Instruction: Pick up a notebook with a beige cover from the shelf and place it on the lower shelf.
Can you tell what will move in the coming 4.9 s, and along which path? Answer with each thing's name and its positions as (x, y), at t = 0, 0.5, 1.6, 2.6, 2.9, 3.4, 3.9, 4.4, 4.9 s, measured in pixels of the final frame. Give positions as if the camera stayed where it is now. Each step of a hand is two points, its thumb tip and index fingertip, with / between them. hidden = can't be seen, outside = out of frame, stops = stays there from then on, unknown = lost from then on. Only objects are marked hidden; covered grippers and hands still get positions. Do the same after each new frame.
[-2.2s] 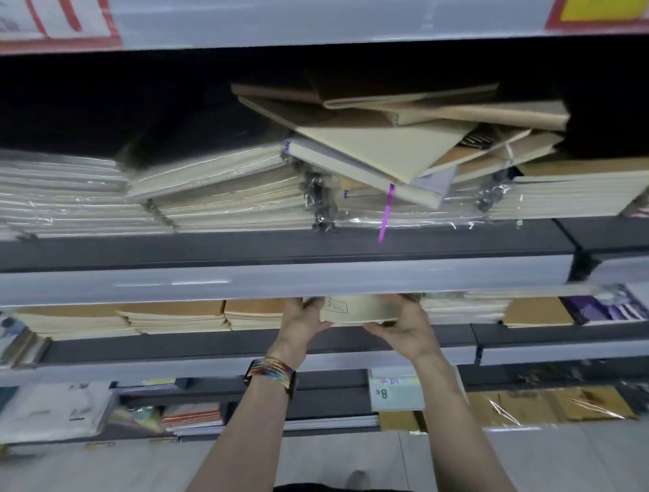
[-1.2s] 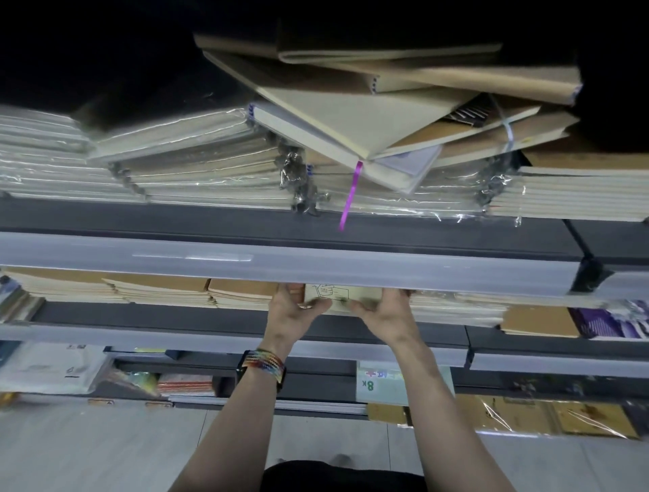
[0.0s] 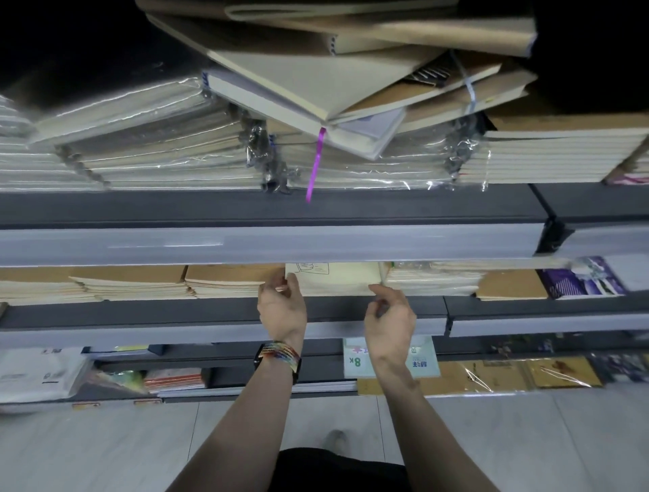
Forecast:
beige notebook with line drawing: (333, 275) (334, 275) (325, 276) (332, 262) (333, 261) (331, 259) (328, 268) (333, 268) (329, 272)
left hand: (289, 274)/(283, 275) (295, 284)/(286, 275) (284, 301)/(284, 272) (301, 310)/(297, 292) (310, 312)/(300, 290) (292, 306)/(284, 282) (290, 302)/(283, 271) (296, 303)/(284, 271) (284, 305)/(271, 271)
right hand: (377, 303)/(370, 285) (352, 306)/(379, 285) (332, 282)/(326, 266) (312, 285)/(280, 274) (298, 278)/(281, 274) (299, 283)/(285, 279) (317, 286)/(310, 251) (327, 281)/(314, 254) (340, 285)/(325, 253)

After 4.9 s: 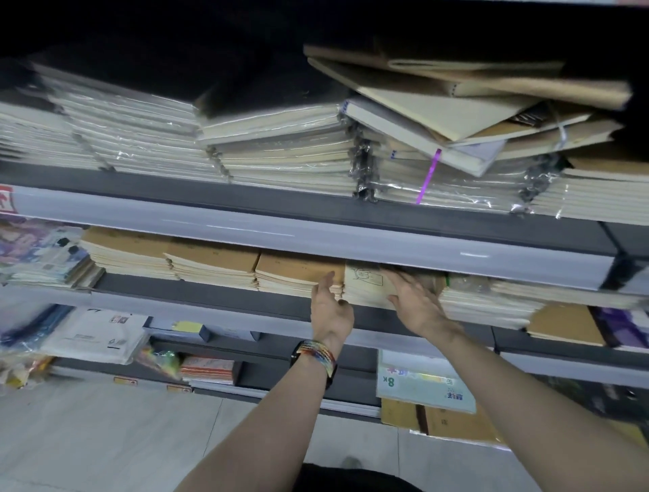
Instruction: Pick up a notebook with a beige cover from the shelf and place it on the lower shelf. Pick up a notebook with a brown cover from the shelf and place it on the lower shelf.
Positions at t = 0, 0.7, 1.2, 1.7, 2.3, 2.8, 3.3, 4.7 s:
brown kraft notebook: (475, 57) (475, 57) (475, 57) (475, 57) (475, 57) (465, 69) (401, 120) (392, 305)
left hand: (340, 306)/(332, 274) (307, 284)/(306, 260) (276, 232)/(275, 203) (317, 157)/(308, 115) (393, 35)/(385, 59) (391, 62)/(380, 78) (308, 150)/(308, 106) (368, 247)/(365, 215)
right hand: (392, 297)/(382, 265) (351, 282)/(352, 265) (394, 265)/(387, 249) (529, 219)/(524, 199) outside outside (561, 163)/(501, 156) (436, 295)/(442, 267)

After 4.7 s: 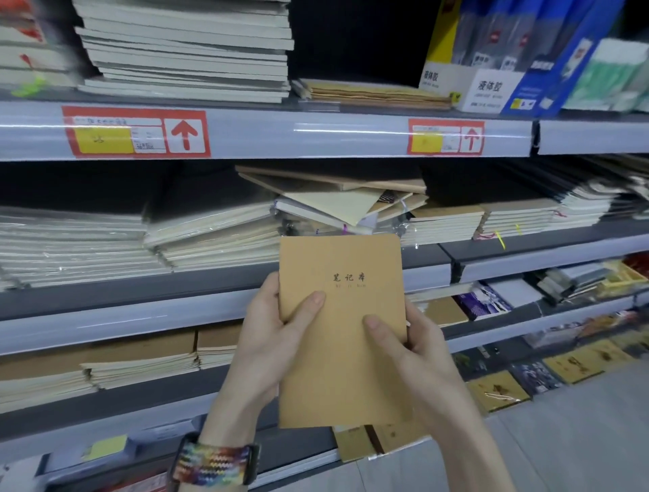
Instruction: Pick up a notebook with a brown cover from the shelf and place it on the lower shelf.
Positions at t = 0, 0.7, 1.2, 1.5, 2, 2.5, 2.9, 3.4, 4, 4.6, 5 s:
brown kraft notebook: (343, 331) (562, 341) outside outside outside (578, 341) (523, 329) (484, 316) (462, 310) (456, 306) (454, 306)
left hand: (320, 296)/(310, 274) (560, 333)/(542, 306) outside outside outside/(637, 346) (568, 330)/(559, 319) (512, 320)/(505, 314) (472, 303)/(463, 301) (450, 319)/(439, 306) (439, 317)/(425, 315) (469, 314)/(431, 310)
right hand: (370, 314)/(367, 296) (602, 335)/(593, 317) outside outside outside (604, 340)/(599, 331) (542, 325)/(539, 320) (503, 314)/(508, 309) (478, 297)/(472, 292) (468, 317)/(465, 299) (463, 322)/(455, 302)

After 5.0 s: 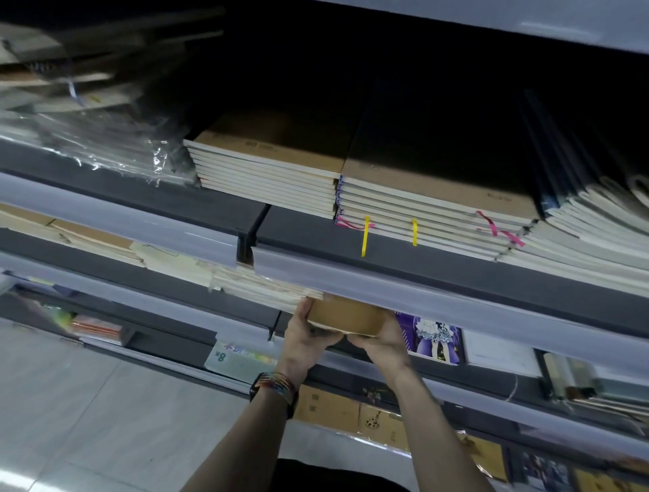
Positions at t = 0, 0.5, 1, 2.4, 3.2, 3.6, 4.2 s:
left hand: (348, 334)/(321, 305) (316, 333)/(307, 305) (310, 344)/(313, 321) (318, 345)/(314, 320) (313, 331)/(316, 321) (311, 324)/(311, 317) (315, 321)/(315, 318)
right hand: (342, 340)/(361, 312) (349, 331)/(360, 309) (364, 350)/(373, 310) (363, 358)/(382, 322) (364, 353)/(385, 324) stops

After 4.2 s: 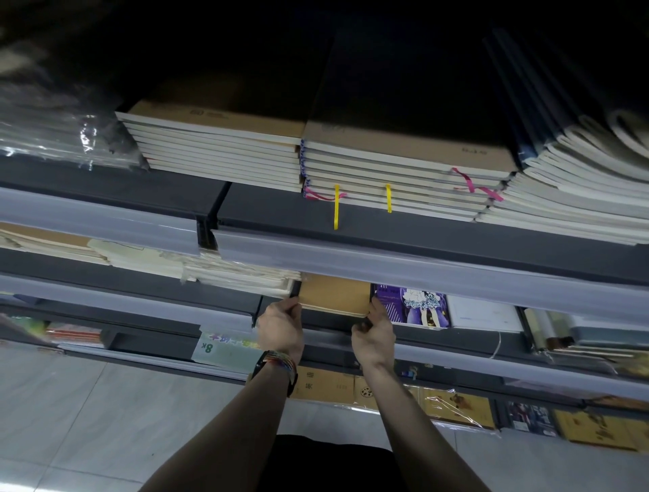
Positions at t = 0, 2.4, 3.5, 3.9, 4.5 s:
left hand: (298, 302)/(298, 299) (292, 313)/(297, 297) (292, 316)/(300, 299) stops
right hand: (354, 329)/(371, 300) (370, 282)/(370, 281) (374, 283)/(374, 284) (378, 284)/(374, 279) (368, 278)/(365, 281)

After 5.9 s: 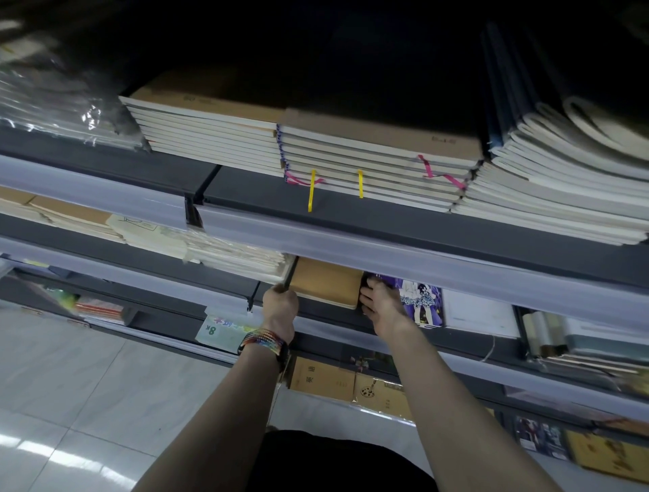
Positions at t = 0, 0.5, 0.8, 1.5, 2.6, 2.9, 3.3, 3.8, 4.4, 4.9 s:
purple illustrated notebook: (415, 300) (415, 300) (399, 296) stops
right hand: (368, 284)/(362, 284) (361, 287)/(362, 284) (398, 293)/(394, 286) (461, 303)/(448, 303) (441, 307)/(437, 305) (428, 321)/(438, 310) (431, 325)/(440, 312) (434, 323)/(441, 311) (426, 324)/(438, 311) (426, 322)/(439, 311)

